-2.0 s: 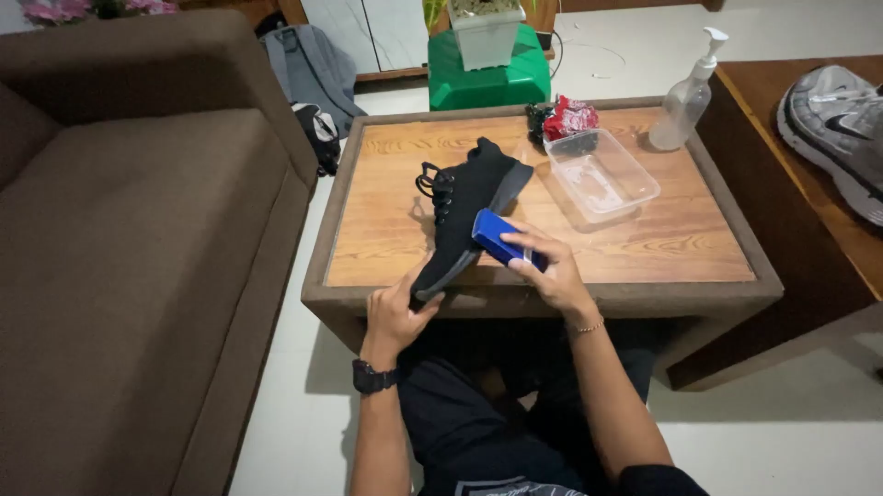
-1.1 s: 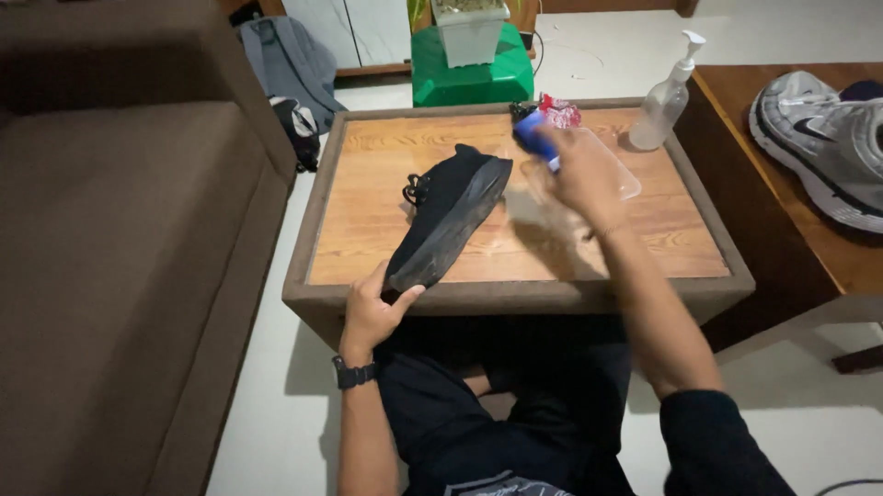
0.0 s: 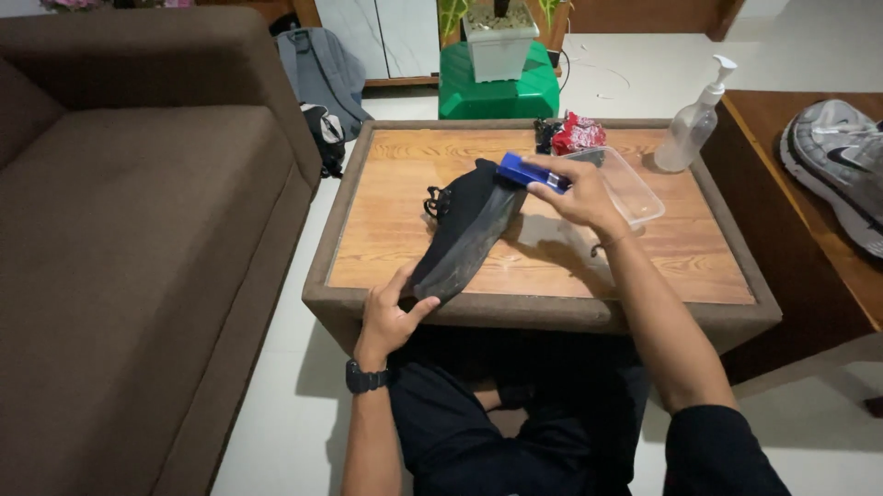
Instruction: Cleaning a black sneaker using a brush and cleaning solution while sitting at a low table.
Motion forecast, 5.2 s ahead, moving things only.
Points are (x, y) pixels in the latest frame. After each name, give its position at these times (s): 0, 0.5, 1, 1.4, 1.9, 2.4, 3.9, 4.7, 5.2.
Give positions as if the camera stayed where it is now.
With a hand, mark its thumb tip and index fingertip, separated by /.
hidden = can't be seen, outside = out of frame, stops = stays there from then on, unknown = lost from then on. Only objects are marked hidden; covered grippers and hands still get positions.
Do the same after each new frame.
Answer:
blue shoe brush: (531, 172) (538, 167) (541, 167) (542, 165) (538, 169) (534, 177) (537, 172) (602, 179) (533, 168)
clear plastic container: (621, 187) (621, 187) (621, 187) (621, 187) (621, 187) (621, 187) (621, 187) (601, 186) (635, 185)
right hand: (533, 190)/(526, 165) (536, 185)/(530, 165) (539, 186)/(536, 165) (541, 181)/(536, 162) (540, 187)/(535, 168) (539, 191)/(533, 170) (538, 192)/(532, 168) (597, 200)/(601, 184) (541, 188)/(527, 171)

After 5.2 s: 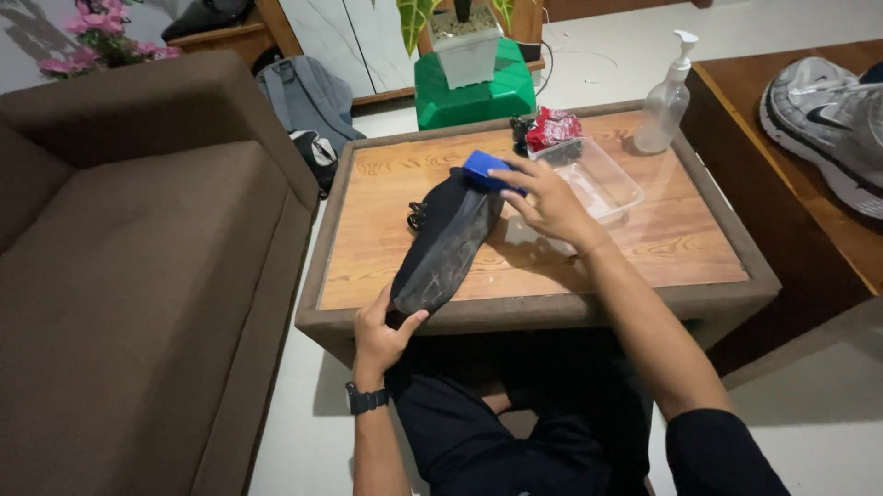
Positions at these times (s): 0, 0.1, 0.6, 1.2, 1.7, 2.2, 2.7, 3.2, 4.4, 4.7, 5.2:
right hand: (505, 192)/(488, 177) (513, 196)/(498, 180) (512, 195)/(505, 173) (513, 200)/(507, 175) (512, 204)/(502, 178) (507, 199)/(498, 175) (504, 206)/(484, 189) (502, 199)/(483, 183) (511, 179)/(501, 159) (506, 183)/(495, 165) (513, 184)/(502, 165)

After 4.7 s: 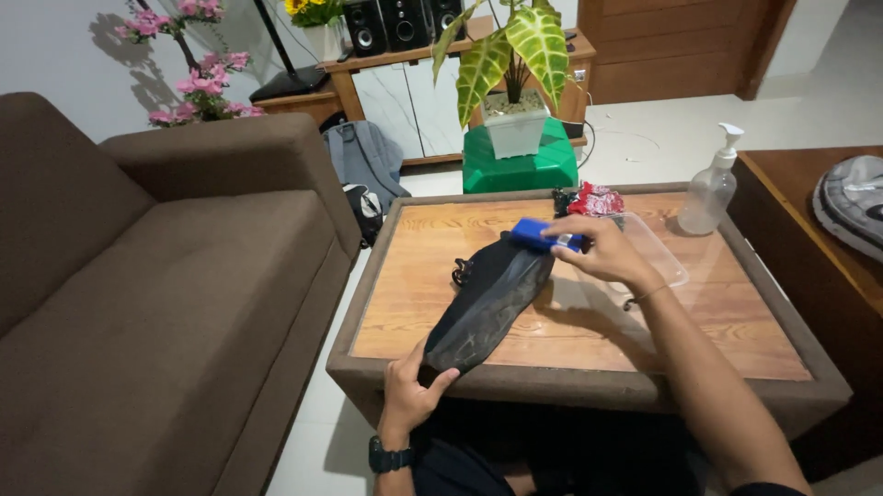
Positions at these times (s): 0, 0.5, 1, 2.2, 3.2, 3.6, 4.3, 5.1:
right hand: (555, 254)/(545, 235) (562, 255)/(552, 236) (571, 259)/(562, 237) (568, 258)/(562, 238) (570, 266)/(557, 244) (566, 262)/(557, 245) (572, 259)/(561, 239) (577, 266)/(566, 243)

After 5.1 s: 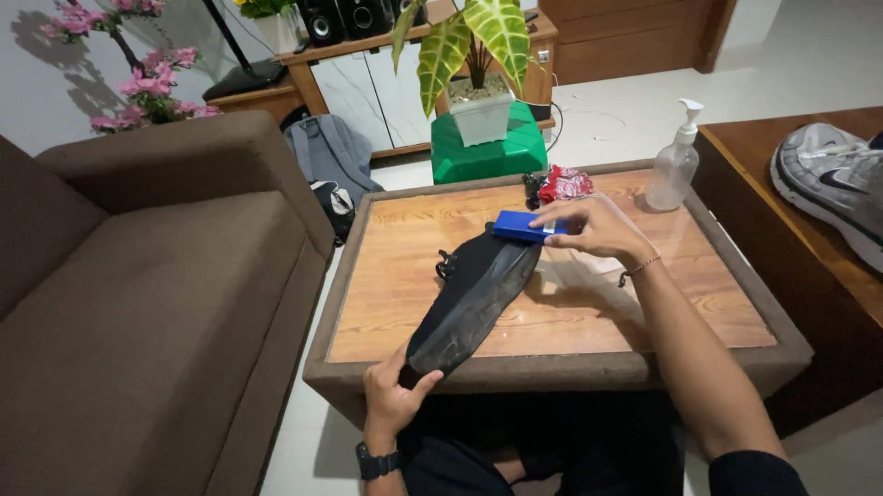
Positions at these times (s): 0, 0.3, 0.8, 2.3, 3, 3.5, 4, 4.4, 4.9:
blue shoe brush: (530, 226) (531, 230) (527, 229) (565, 206) (538, 229) (549, 230) (543, 238) (534, 228) (528, 222)
left hand: (439, 371)/(418, 336) (439, 372)/(418, 336) (438, 371)/(415, 338) (444, 374)/(423, 341) (443, 376)/(422, 344) (440, 386)/(424, 352) (444, 386)/(424, 356) (446, 382)/(426, 351) (444, 377)/(422, 345)
right hand: (548, 249)/(535, 227) (549, 250)/(537, 230) (545, 247)/(537, 228) (572, 232)/(557, 196) (555, 245)/(530, 225) (566, 246)/(541, 226) (559, 253)/(544, 237) (550, 247)/(536, 227) (541, 242)/(531, 221)

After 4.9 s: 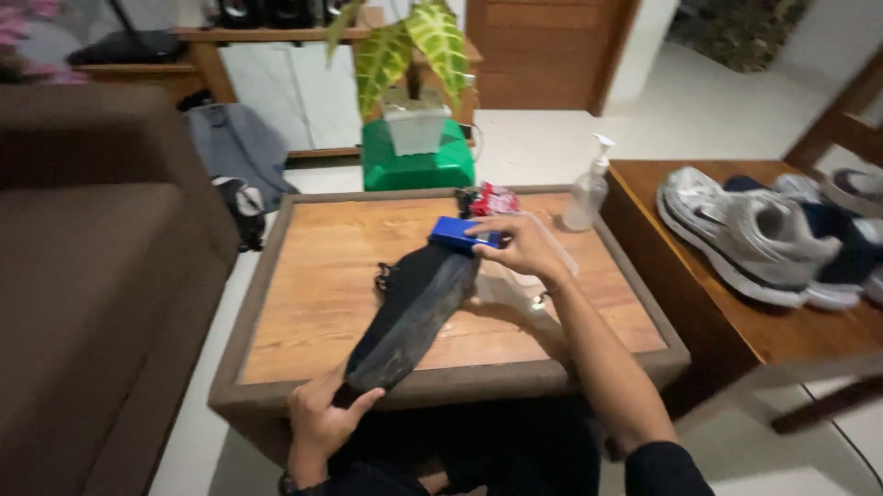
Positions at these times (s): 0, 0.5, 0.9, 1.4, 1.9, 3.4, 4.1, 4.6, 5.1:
blue shoe brush: (466, 234) (455, 240) (456, 251) (456, 248) (463, 248) (509, 237) (467, 243) (467, 249) (467, 256)
clear plastic container: (539, 252) (539, 252) (539, 252) (539, 252) (539, 252) (515, 254) (520, 263) stops
left hand: (378, 391)/(354, 359) (376, 389)/(353, 355) (376, 393)/(352, 358) (376, 392)/(353, 361) (379, 397)/(356, 366) (346, 388)/(355, 362) (331, 262)/(333, 259) stops
right hand: (478, 253)/(470, 233) (472, 257)/(465, 240) (474, 266)/(465, 251) (472, 261)/(464, 247) (482, 257)/(474, 244) (511, 256)/(514, 243) (476, 257)/(469, 239) (477, 262)/(472, 247) (478, 267)/(470, 250)

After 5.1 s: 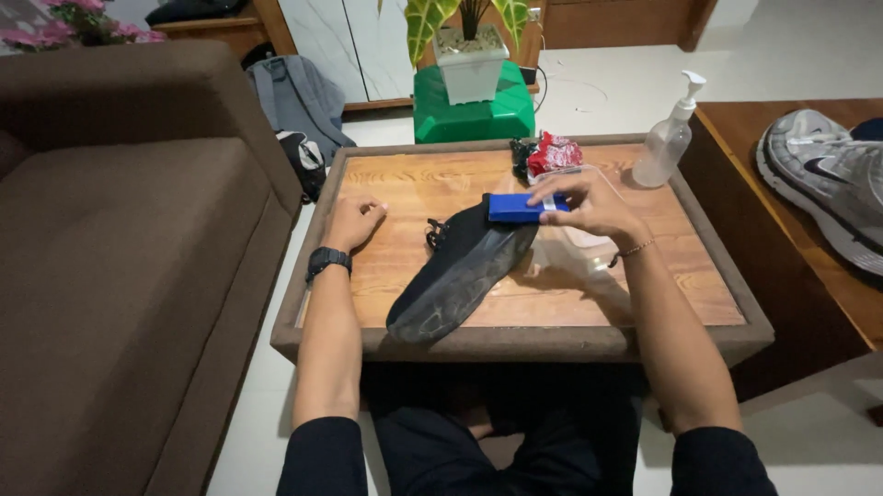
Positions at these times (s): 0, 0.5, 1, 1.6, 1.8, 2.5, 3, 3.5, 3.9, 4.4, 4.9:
black sneaker: (461, 270) (461, 270) (461, 272) (453, 267) (454, 269) (455, 266) (439, 272) (438, 266) stops
blue shoe brush: (527, 208) (528, 215) (526, 208) (527, 203) (529, 198) (578, 202) (480, 232) (491, 217) (498, 213) (500, 218) (505, 219)
left hand: (384, 208)/(383, 210) (401, 210)/(402, 206) (450, 214)/(442, 230) (438, 211)/(419, 230) (437, 212)/(420, 232) (439, 214)/(426, 229) (434, 209)/(413, 230) stops
right hand: (539, 220)/(531, 201) (542, 225)/(533, 209) (539, 218)/(530, 201) (544, 217)/(535, 200) (542, 217)/(534, 198) (580, 220)/(585, 195) (496, 230)/(469, 222) (493, 233)/(482, 219) (497, 225)/(487, 213) (499, 230)/(488, 211) (506, 239)/(498, 218)

